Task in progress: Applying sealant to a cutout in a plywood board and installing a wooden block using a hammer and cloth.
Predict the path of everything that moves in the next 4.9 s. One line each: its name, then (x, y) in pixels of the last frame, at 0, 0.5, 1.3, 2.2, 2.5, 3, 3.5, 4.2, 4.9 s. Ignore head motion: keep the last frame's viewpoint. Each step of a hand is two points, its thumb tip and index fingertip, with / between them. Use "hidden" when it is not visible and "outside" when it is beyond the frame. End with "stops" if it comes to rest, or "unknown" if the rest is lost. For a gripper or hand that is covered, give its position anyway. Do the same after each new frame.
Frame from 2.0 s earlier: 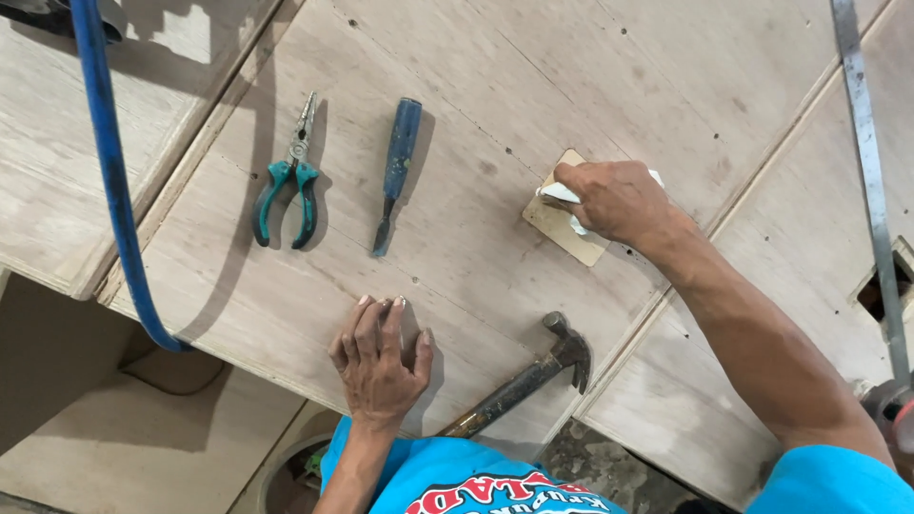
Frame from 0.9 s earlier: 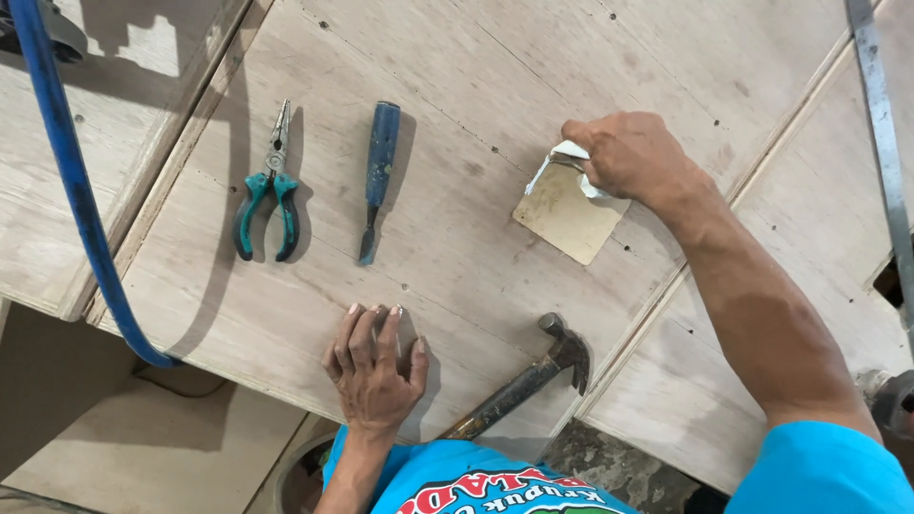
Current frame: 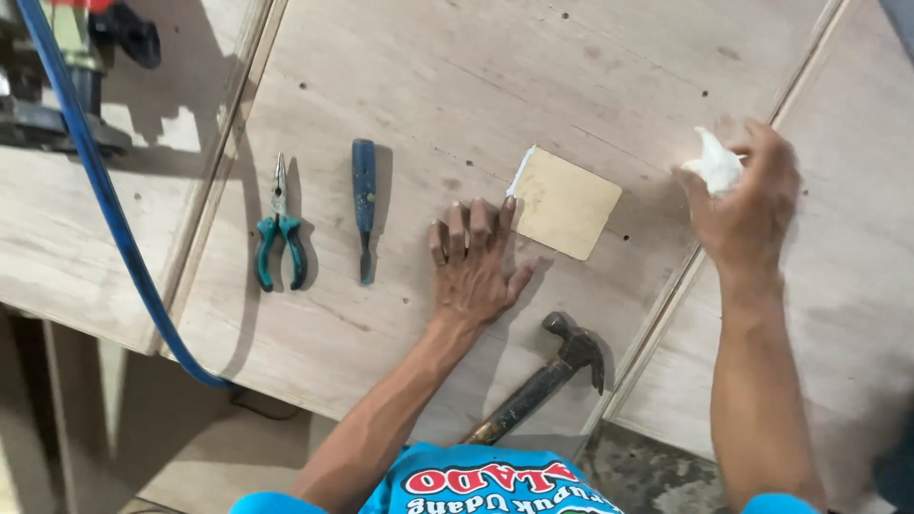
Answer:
white plastic sealant bag: (718, 164) (743, 185) (743, 185) (743, 185) (718, 163) (615, 180) (614, 192) (606, 177) (627, 193)
left hand: (536, 261)/(506, 199) (553, 223)/(524, 155) (556, 232)/(530, 185) (632, 219)/(608, 155) (514, 298)/(497, 241) (510, 297)/(490, 239) stops
right hand: (674, 169)/(750, 124) (748, 287)/(809, 279) (791, 304)/(824, 293) (745, 250)/(828, 228) (664, 154)/(691, 146) (591, 174)/(593, 170) (590, 176)/(604, 181) (578, 166)/(590, 163) (600, 171)/(615, 186)

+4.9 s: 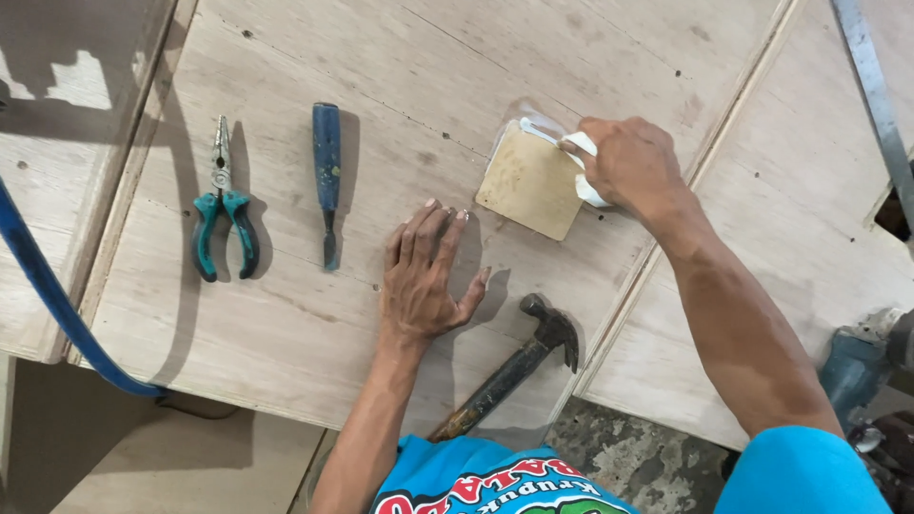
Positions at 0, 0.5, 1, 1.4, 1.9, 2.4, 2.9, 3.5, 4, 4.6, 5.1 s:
white plastic sealant bag: (600, 168) (720, 268) (732, 303) (726, 300) (728, 300) (729, 298) (725, 301) (727, 299) (727, 298) (626, 226) (610, 246)
left hand: (488, 271)/(466, 214) (537, 168)/(526, 109) (607, 203)/(589, 134) (574, 215)/(568, 154) (551, 196)/(539, 116) (607, 236)/(610, 166) (546, 170)/(522, 94) (598, 241)/(602, 212) (595, 262)/(603, 193) (573, 258)/(567, 207) (556, 234)/(564, 182)
right hand: (578, 144)/(592, 160) (729, 215)/(733, 239) (757, 245)/(753, 262) (747, 245)/(747, 262) (748, 245)/(750, 264) (749, 244)/(748, 265) (745, 245)/(749, 265) (749, 244)/(748, 267) (743, 251)/(748, 266) (603, 189)/(617, 194) (589, 217)/(597, 231)

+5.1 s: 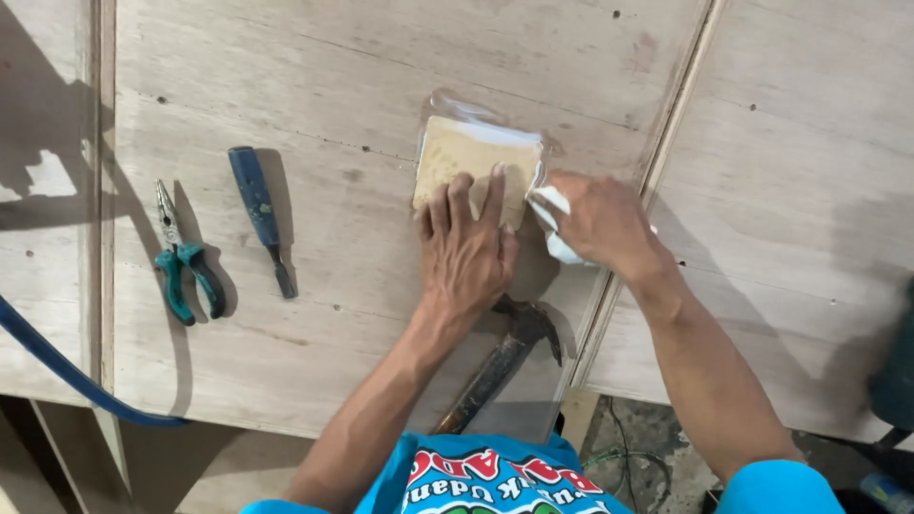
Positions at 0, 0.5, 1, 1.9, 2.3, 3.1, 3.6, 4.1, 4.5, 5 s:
white plastic sealant bag: (573, 228) (657, 275) (592, 245) (626, 289) (614, 277) (617, 273) (633, 272) (598, 279) (483, 249) (465, 220)
left hand: (502, 228)/(499, 172) (487, 251)/(527, 219) (484, 226)/(515, 171) (479, 281)/(519, 238) (518, 227)/(560, 162) (527, 230)/(524, 175) (537, 230)/(516, 197) (436, 289)/(436, 226) (410, 285)/(375, 246) (393, 290)/(358, 245)
right hand: (541, 202)/(556, 214) (640, 223)/(649, 242) (567, 203)/(580, 212) (607, 232)/(618, 261) (588, 223)/(617, 253) (595, 217)/(605, 229) (598, 215)/(603, 227) (565, 241)/(576, 245) (451, 232)/(476, 226) (426, 181)/(448, 188)

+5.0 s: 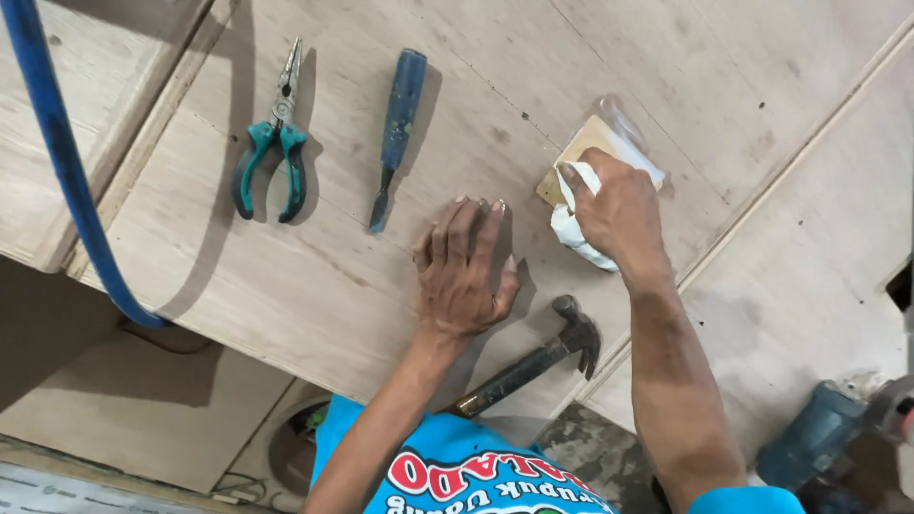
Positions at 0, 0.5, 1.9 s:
white plastic sealant bag: (581, 220) (565, 252) (650, 311)
left hand: (511, 262)/(500, 205) (516, 175)/(582, 138) (505, 223)/(549, 170)
right hand: (565, 168)/(574, 183) (557, 228)/(560, 217) (650, 266)/(643, 274)

